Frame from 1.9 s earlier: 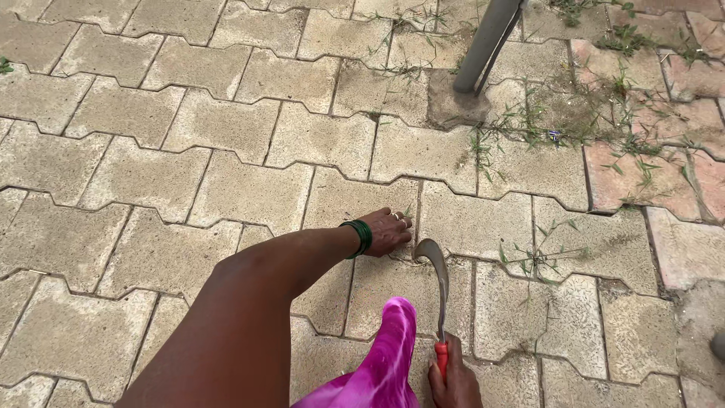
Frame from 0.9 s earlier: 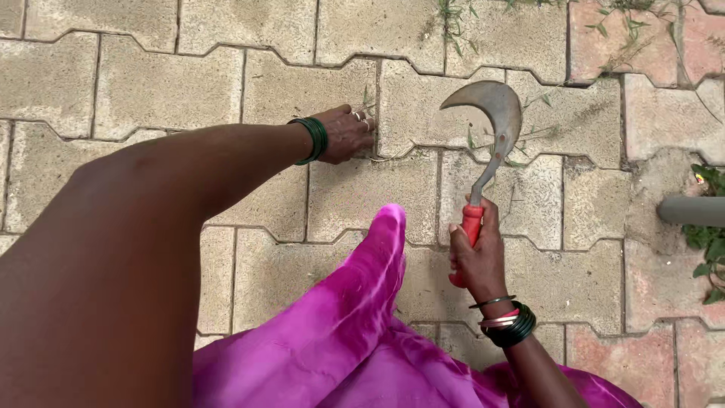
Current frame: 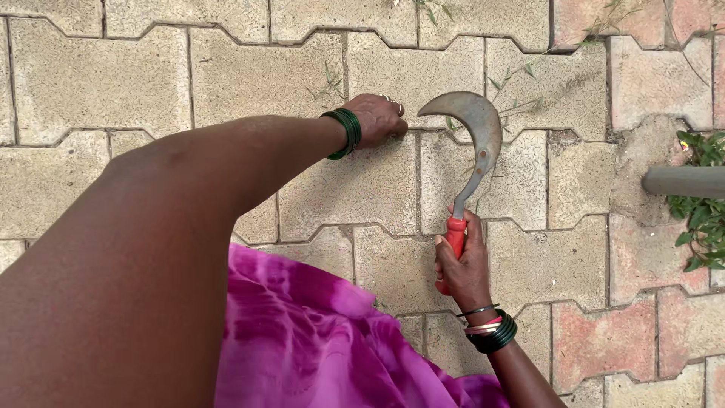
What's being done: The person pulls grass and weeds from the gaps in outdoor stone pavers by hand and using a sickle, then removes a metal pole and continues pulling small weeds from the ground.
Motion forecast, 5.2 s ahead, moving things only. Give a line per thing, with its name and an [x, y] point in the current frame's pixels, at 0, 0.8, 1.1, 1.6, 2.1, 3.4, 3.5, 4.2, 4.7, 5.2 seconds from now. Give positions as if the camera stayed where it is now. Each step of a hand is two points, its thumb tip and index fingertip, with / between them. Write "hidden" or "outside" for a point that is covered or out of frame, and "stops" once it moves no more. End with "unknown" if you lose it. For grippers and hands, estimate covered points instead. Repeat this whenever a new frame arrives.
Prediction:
sickle with red handle: [473, 179] [471, 191] [457, 178] [474, 188] [493, 184] [521, 180] [553, 153] [537, 168] [514, 159] [521, 166]
thin sprawling grass tuft: [502, 112] [502, 112] [502, 112] [502, 112] [502, 112] [499, 148] [488, 145] [488, 145] [488, 145] [480, 138]
left hand: [396, 129]/[402, 136] [393, 128]/[388, 133] [364, 113]/[352, 111] [400, 123]/[400, 130] [398, 126]/[390, 123] [370, 145]/[357, 138] [368, 148]/[355, 141] [361, 151]/[356, 143] [354, 143]/[346, 134] [374, 141]/[363, 134]
right hand: [437, 238]/[452, 209] [435, 243]/[449, 216] [430, 241]/[444, 215] [438, 243]/[453, 215] [450, 239]/[463, 214] [496, 242]/[511, 220] [511, 222]/[527, 201] [505, 238]/[518, 220] [504, 206]/[521, 188] [491, 216]/[511, 193]

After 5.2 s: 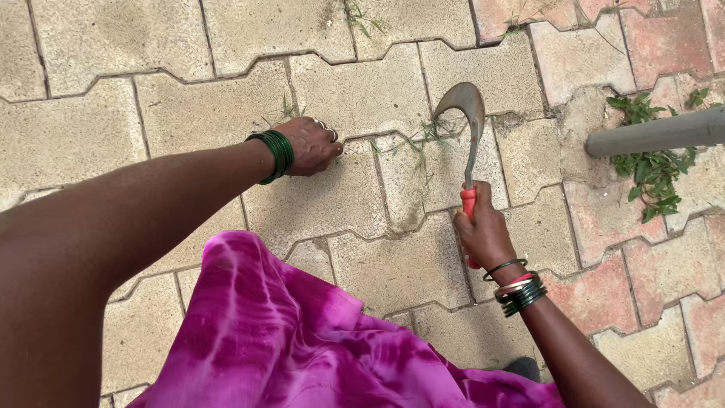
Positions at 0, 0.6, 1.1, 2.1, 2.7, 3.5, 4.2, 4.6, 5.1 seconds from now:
sickle with red handle: [472, 156] [466, 164] [479, 192] [512, 158] [476, 199] [570, 123] [559, 155] [576, 154] [569, 153]
thin sprawling grass tuft: [428, 136] [426, 140] [426, 144] [444, 153] [433, 159] [465, 186] stops
left hand: [334, 155]/[324, 150] [331, 162]/[325, 157] [337, 167]/[335, 158] [324, 171]/[318, 169] [337, 181]/[332, 173] [406, 149]/[421, 137] [425, 130]/[427, 133] [428, 106]/[422, 114] [422, 129]/[421, 125]
right hand: [454, 207]/[468, 183] [459, 207]/[473, 185] [463, 238]/[473, 223] [487, 217]/[501, 203] [467, 245]/[477, 225] [562, 190]/[564, 159] [554, 214]/[556, 191] [569, 212]/[570, 188] [565, 212]/[568, 189]

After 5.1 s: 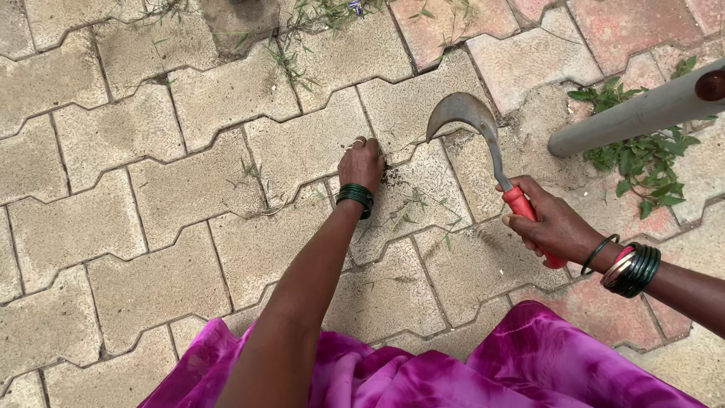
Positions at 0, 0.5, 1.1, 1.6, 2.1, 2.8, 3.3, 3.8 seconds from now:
sickle with red handle: [496, 159] [493, 160] [497, 161] [516, 162] [547, 148] [490, 84] [407, 116] [322, 41]
thin sprawling grass tuft: [412, 204] [412, 204] [412, 204] [420, 238] [268, 183] hidden hidden hidden
left hand: [375, 156]/[374, 153] [390, 152]/[379, 157] [412, 161]/[407, 165] [438, 243]/[442, 225] [278, 200]/[274, 182] [119, 129]/[129, 121] [241, 152]/[249, 144] [287, 64]/[292, 48]
right hand: [502, 219]/[506, 193] [498, 216]/[501, 193] [500, 213]/[504, 189] [520, 221]/[519, 195] [546, 213]/[550, 185] [488, 144]/[487, 118] [415, 171]/[415, 154] [317, 99]/[322, 81]

